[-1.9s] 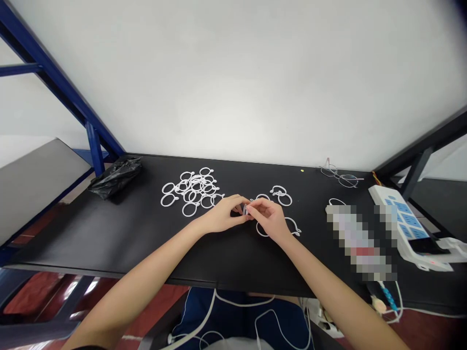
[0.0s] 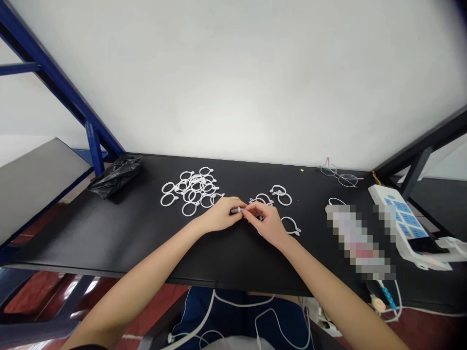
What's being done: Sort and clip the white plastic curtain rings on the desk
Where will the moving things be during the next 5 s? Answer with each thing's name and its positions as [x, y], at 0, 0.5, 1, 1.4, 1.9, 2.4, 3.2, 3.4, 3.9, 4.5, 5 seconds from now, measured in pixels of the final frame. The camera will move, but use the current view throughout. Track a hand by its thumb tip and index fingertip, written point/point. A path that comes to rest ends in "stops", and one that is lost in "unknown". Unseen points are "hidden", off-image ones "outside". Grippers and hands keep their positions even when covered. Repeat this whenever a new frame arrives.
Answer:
white plastic curtain ring: [238, 209] [238, 209] [239, 206] [236, 204] [237, 203] [236, 203] [239, 209] [238, 202] [210, 186] hidden hidden
left hand: [242, 213]/[248, 214] [244, 212]/[243, 214] [243, 210]/[245, 211] [244, 205]/[246, 206] [244, 200]/[249, 199] [245, 201]/[250, 199] [241, 206]/[250, 206] [244, 202]/[246, 202] [210, 191]/[213, 193] [240, 209]/[231, 218] [248, 218]/[237, 224]
right hand: [243, 211]/[242, 214] [244, 210]/[244, 214] [246, 209]/[245, 211] [246, 210]/[244, 212] [246, 211]/[245, 213] [245, 211]/[244, 213] [245, 211]/[242, 211] [245, 210]/[243, 211] [247, 210]/[245, 212] [261, 199]/[257, 199] [271, 196]/[268, 195]

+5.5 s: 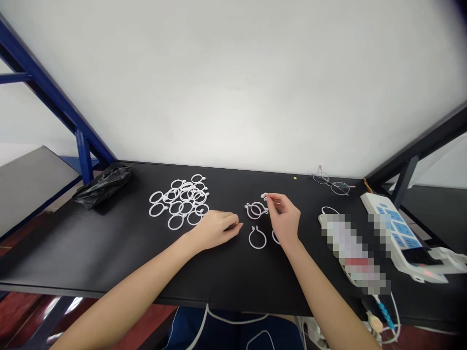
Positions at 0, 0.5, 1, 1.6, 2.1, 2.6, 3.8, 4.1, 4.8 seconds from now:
white plastic curtain ring: [269, 197] [243, 221] [240, 221] [236, 219] [229, 222] [228, 236] [202, 198] hidden hidden
left hand: [240, 224]/[234, 229] [243, 225]/[249, 208] [239, 212]/[245, 215] [240, 210]/[244, 213] [233, 217]/[233, 224] [234, 233]/[236, 234] [218, 201]/[207, 194] [214, 198]/[207, 193] [218, 200]/[218, 199]
right hand: [269, 199]/[267, 196] [246, 214]/[246, 212] [249, 206]/[249, 211] [243, 215]/[243, 222] [239, 221]/[243, 234] [240, 237]/[240, 248] [250, 211]/[253, 223] [248, 212]/[252, 224] [254, 211]/[250, 203]

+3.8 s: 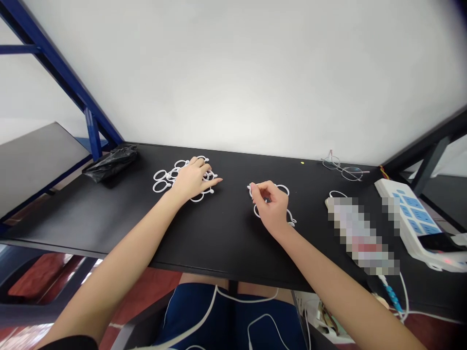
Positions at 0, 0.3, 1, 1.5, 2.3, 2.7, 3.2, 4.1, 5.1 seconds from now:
white plastic curtain ring: [261, 188] [261, 188] [261, 188] [254, 187] [247, 191] [252, 191] [267, 179] [251, 187] [240, 188]
white plastic curtain ring: [256, 191] [256, 191] [256, 191] [250, 193] [241, 200] [242, 196] [237, 187] [242, 207] [242, 207]
left hand: [221, 180]/[210, 173] [217, 177]/[211, 173] [220, 177]/[221, 177] [236, 192]/[241, 185] [243, 198]/[246, 198] [239, 189]/[241, 189] [233, 180]/[238, 179] [249, 210]/[252, 183] [245, 191]/[249, 185]
right hand: [253, 185]/[255, 198] [250, 187]/[254, 199] [257, 192]/[254, 183] [257, 187]/[253, 184] [249, 187]/[252, 186] [253, 185]/[252, 184] [265, 177]/[270, 181] [251, 185]/[249, 184] [250, 185]/[248, 188]

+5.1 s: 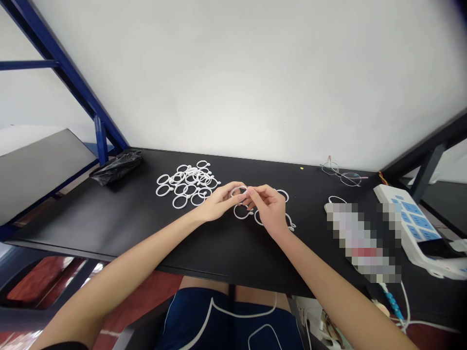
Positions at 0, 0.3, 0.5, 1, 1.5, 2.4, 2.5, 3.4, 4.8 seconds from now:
white plastic curtain ring: [239, 193] [239, 193] [239, 193] [237, 186] [228, 187] [217, 184] hidden hidden hidden
white plastic curtain ring: [242, 211] [242, 211] [242, 211] [242, 211] [242, 211] [238, 213] [238, 213] [235, 194] [234, 195]
left hand: [245, 195]/[248, 189] [246, 196]/[249, 198] [245, 197]/[248, 198] [238, 187]/[245, 191] [233, 192]/[231, 182] [223, 183]/[223, 182] [233, 189]/[234, 186] [241, 201]/[230, 201] [241, 193]/[239, 198]
right hand: [250, 190]/[248, 192] [249, 191]/[249, 198] [248, 191]/[249, 198] [249, 188]/[250, 189] [241, 208]/[236, 208] [242, 206]/[238, 207] [243, 206]/[239, 206] [244, 196]/[242, 194] [242, 196]/[241, 197]

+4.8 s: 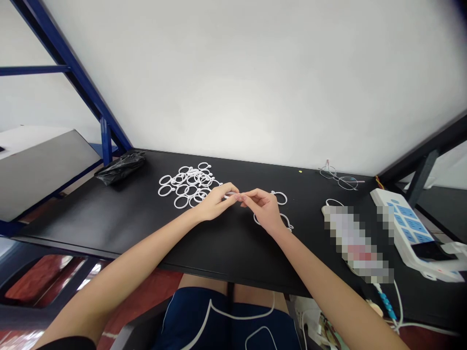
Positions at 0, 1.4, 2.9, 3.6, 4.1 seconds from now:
white plastic curtain ring: [233, 195] [216, 189] hidden hidden hidden
white plastic curtain ring: [280, 198] [267, 196] [238, 194] [238, 196] [235, 197]
left hand: [240, 194]/[239, 199] [230, 191]/[227, 180] [238, 191]/[241, 195] [237, 192]/[240, 193] [242, 201]/[242, 198]
right hand: [241, 197]/[241, 198] [265, 198]/[258, 189] [245, 192]/[248, 191] [243, 192]/[243, 197] [246, 189]/[246, 194]

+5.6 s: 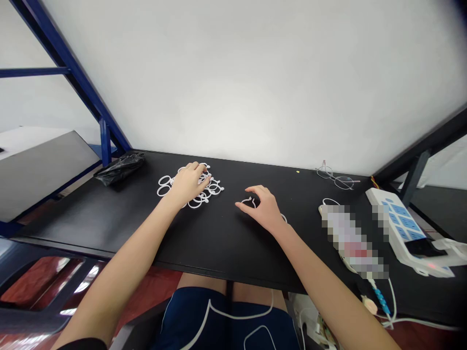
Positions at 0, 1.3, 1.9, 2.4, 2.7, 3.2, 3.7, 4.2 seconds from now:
white plastic curtain ring: [249, 204] [235, 205] [237, 196] [237, 198] [233, 199] [214, 187] hidden hidden
white plastic curtain ring: [282, 220] [282, 220] [282, 220] [282, 220] [276, 216] [266, 210] [253, 197] [235, 195]
left hand: [209, 176]/[206, 174] [236, 200]/[239, 203] [241, 206]/[245, 195] [241, 207]/[245, 198] [239, 207]/[242, 194] [220, 189]/[217, 185] [225, 188]/[223, 183] [239, 203]/[241, 192]
right hand: [239, 203]/[244, 193] [237, 203]/[238, 199] [241, 194]/[241, 194] [241, 196]/[241, 198] [246, 191]/[246, 194] [253, 196]/[260, 204] [255, 202]/[257, 198] [242, 201]/[244, 199]

